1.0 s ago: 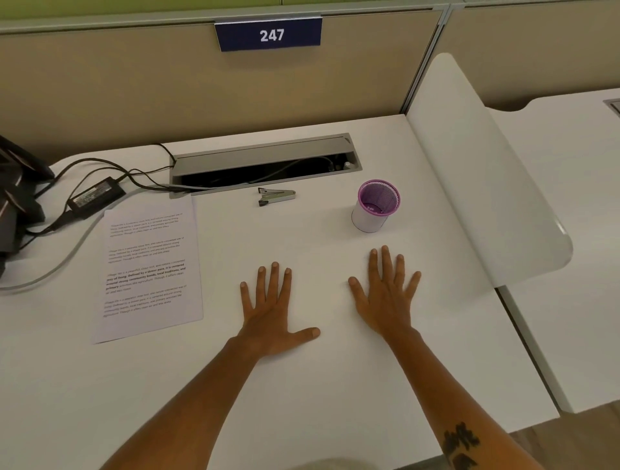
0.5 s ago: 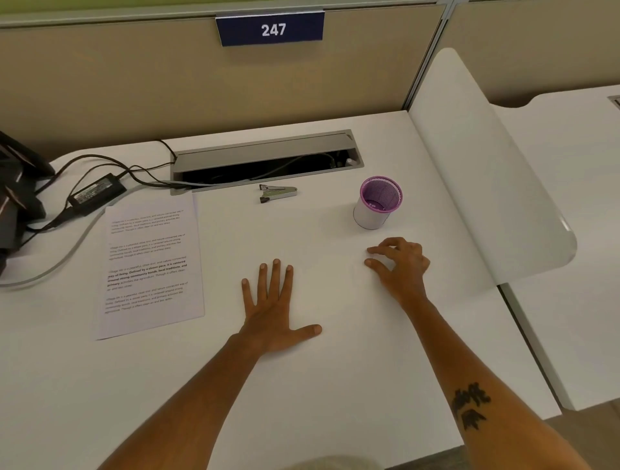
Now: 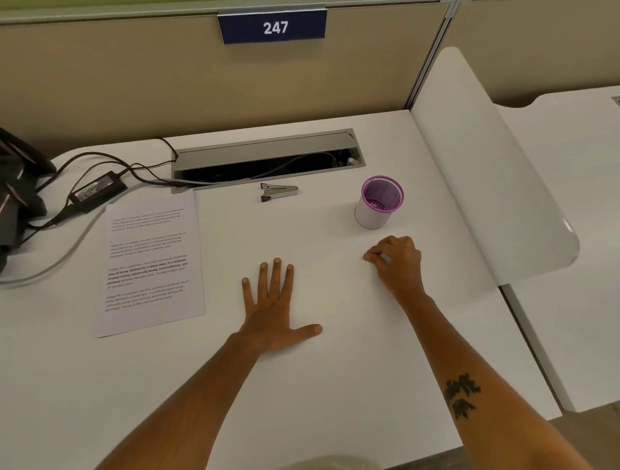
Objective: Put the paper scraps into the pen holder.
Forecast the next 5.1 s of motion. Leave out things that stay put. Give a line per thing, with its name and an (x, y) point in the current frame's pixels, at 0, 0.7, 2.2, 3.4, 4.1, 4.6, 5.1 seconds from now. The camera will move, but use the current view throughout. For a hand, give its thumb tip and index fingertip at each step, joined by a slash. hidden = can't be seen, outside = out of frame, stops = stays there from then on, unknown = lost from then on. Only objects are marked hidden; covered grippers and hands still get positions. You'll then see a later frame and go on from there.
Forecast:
tiny paper scrap: hidden hidden hidden (365, 253) (363, 252) (378, 232) (393, 184)
right hand: (369, 256)/(371, 257) (381, 250)/(375, 255) (383, 255)/(390, 244) (364, 256)/(370, 255) (370, 256)/(370, 259) (386, 236)/(385, 244) (399, 182)/(404, 193)

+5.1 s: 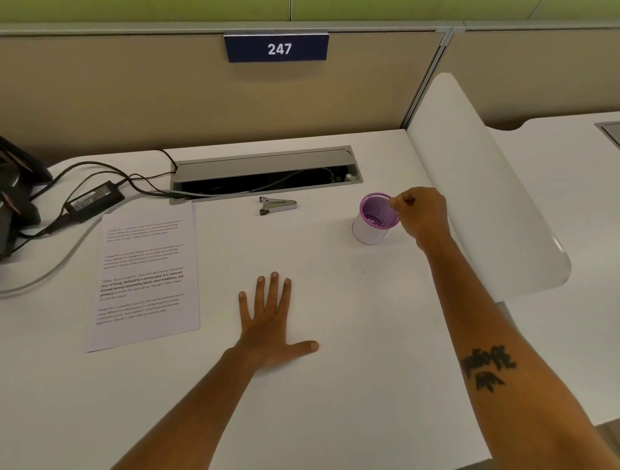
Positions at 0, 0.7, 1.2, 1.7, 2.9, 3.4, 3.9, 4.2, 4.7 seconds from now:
tiny paper scrap: (365, 270) (365, 270) (364, 270) (363, 270) (379, 248) (388, 205) hidden hidden hidden
right hand: (397, 200)/(401, 210) (398, 225)/(399, 226) (365, 277)/(367, 279) (368, 274)/(366, 277) (394, 266)/(388, 267) (394, 206)/(392, 211) (389, 222)/(388, 221) (371, 278)/(369, 276) (371, 280)/(366, 282)

